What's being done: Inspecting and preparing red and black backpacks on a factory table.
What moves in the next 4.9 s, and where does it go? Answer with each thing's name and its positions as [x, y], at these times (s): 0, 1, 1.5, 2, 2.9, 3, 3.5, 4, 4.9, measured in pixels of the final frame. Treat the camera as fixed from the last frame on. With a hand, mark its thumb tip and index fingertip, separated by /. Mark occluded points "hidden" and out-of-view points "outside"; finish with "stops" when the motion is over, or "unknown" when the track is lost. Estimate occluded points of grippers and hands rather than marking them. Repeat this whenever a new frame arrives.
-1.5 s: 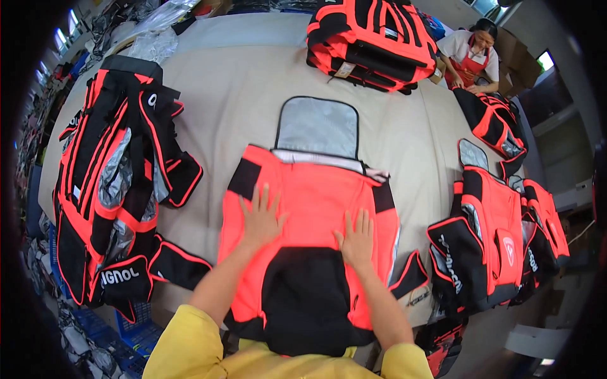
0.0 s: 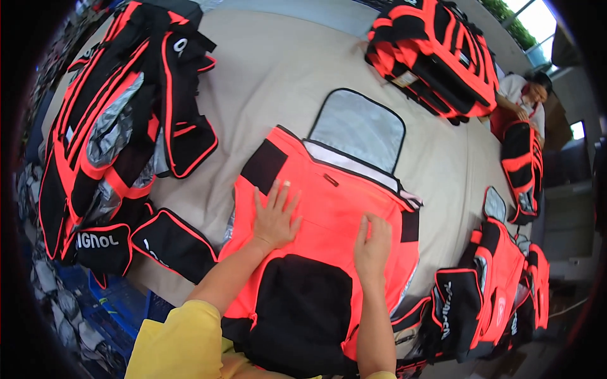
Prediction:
red and black backpack: [318, 244] [323, 244] [334, 230] [334, 230] [311, 242] [312, 240] [319, 265] [326, 274] [374, 284]
right hand: [361, 220]/[369, 213] [364, 199]/[364, 196] [368, 331]/[343, 324] [405, 320]/[424, 342] [335, 207]/[343, 204] [335, 218]/[344, 214] [328, 301]/[327, 294] [331, 302]/[338, 294] [277, 313]/[290, 307]

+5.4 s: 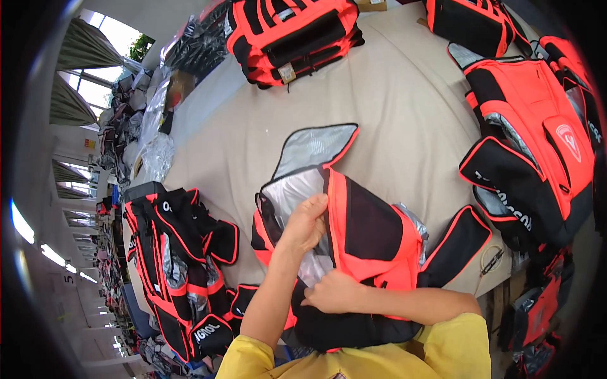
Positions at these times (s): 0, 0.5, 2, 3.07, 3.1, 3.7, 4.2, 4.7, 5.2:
red and black backpack: [340, 256] [338, 258] [338, 262] [330, 235] [333, 232] [335, 244] [336, 239] [306, 269] [330, 247]
left hand: [325, 195]/[334, 196] [329, 228]/[337, 229] [287, 284]/[287, 280] [347, 286]/[333, 265] [349, 285]/[335, 265] [328, 287]/[318, 275] [295, 280]/[290, 282] [256, 329]/[260, 308] [282, 301]/[285, 285]
right hand: [304, 307]/[320, 296] [350, 244]/[355, 217] [397, 332]/[399, 323] [372, 283]/[378, 255] [375, 282]/[382, 254] [380, 283]/[390, 257] [420, 246]/[425, 251] [444, 283]/[440, 279] [393, 240]/[410, 213]

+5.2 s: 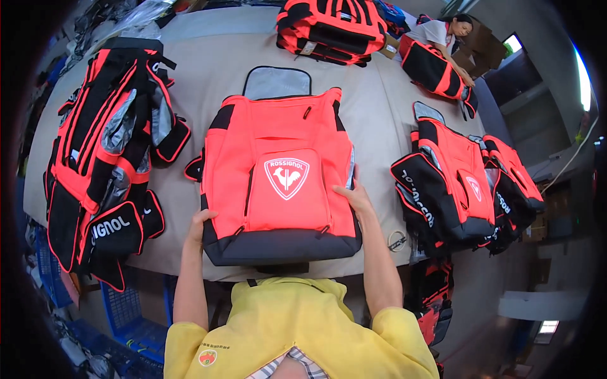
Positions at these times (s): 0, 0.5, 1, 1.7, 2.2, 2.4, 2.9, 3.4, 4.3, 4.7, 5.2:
red and black backpack: [281, 175] [275, 183] [275, 184] [310, 167] [481, 114] [511, 163] [482, 190] [397, 217] stops
red and black backpack: [100, 142] [100, 142] [100, 142] [100, 142] [100, 142] [100, 142] [100, 142] [100, 142] [100, 142] [70, 149] [120, 211]
left hand: [213, 214]/[217, 202] [217, 217]/[218, 212] [217, 233]/[209, 230] [240, 234]/[251, 219] [510, 175]/[510, 144] [526, 191]/[518, 177] [438, 217]/[423, 212] [441, 251]/[436, 243] [179, 127]/[163, 114] [152, 113]/[150, 102] [121, 292]/[131, 283]
right hand: [335, 186]/[347, 178] [339, 191]/[335, 190] [333, 244]/[331, 245] [412, 209]/[413, 192] [576, 235]/[576, 222] [564, 228]/[560, 219] [474, 224]/[469, 224] [475, 211]/[466, 205] [396, 258]/[390, 258] [377, 237]/[375, 232] [218, 149]/[222, 153]

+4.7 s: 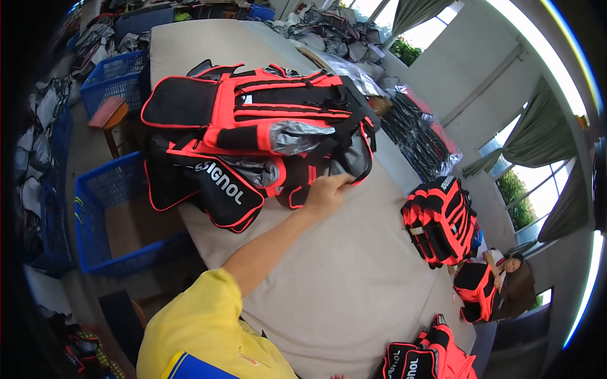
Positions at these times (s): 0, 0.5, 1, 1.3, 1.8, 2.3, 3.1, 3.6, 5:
red and black backpack: [275, 112] [240, 188] [328, 224] [344, 269] [349, 301] [349, 301] [332, 291] [334, 293] [331, 287]
left hand: [347, 190]/[351, 182] [160, 215]/[176, 225] [245, 253]/[244, 261] [286, 231]/[288, 242] [304, 298]/[317, 279] [298, 334]/[321, 338] [277, 351]/[300, 348] [308, 330]/[323, 308] [285, 313]/[285, 290]
right hand: [345, 378]/[343, 374] [338, 247]/[327, 246] [398, 306]/[401, 297] [334, 357]/[334, 357] outside/[343, 376] outside [319, 345]/[335, 336] [323, 347]/[338, 341] [349, 322]/[357, 317]

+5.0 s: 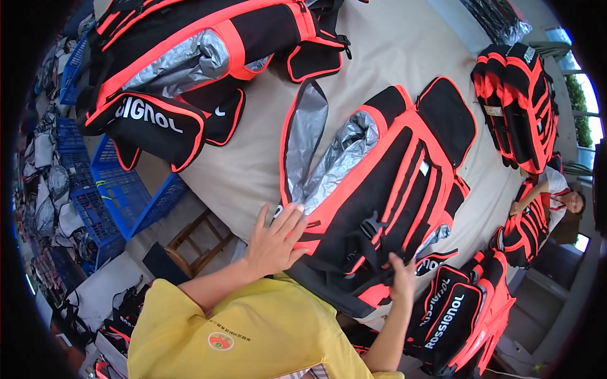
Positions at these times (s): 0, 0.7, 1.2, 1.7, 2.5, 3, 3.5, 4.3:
red and black backpack: [375, 204] [380, 192] [376, 193] [376, 192] [384, 216] [372, 215] [362, 207] [375, 207]
left hand: [306, 250]/[303, 218] [366, 156]/[360, 143] [351, 162]/[348, 155] [347, 217]/[341, 199] [336, 246]/[336, 220] [266, 218]/[266, 214] [269, 226]/[271, 218] [278, 214]/[279, 205]
right hand: [396, 253]/[408, 242] [392, 154]/[409, 144] [392, 164]/[410, 160] [380, 152]/[398, 136] [393, 182]/[399, 168] [389, 177]/[392, 166] [389, 176]/[392, 165] [387, 182]/[394, 173]

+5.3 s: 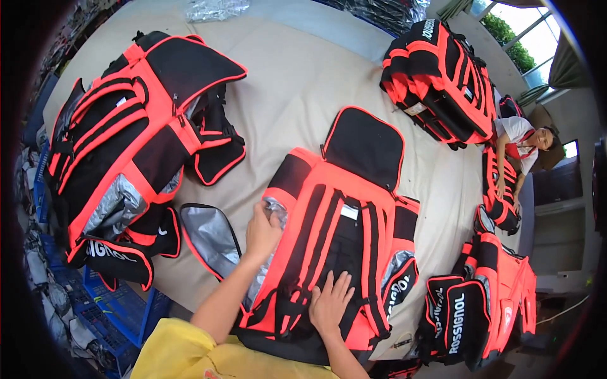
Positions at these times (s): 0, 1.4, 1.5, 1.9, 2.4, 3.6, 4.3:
red and black backpack: [327, 256] [336, 243] [333, 244] [336, 241] [336, 234] [336, 249] [328, 260]
left hand: [284, 212]/[279, 211] [294, 221]/[290, 199] [289, 222]/[284, 200] [287, 225]/[283, 203] [281, 225]/[277, 203] [287, 221]/[285, 198] [275, 216]/[281, 192]
right hand: [316, 289]/[334, 274] [312, 163]/[311, 157] [292, 164]/[293, 152] [358, 145]/[362, 132] [363, 142]/[367, 127] [369, 255]/[358, 239] [351, 274]/[351, 269]

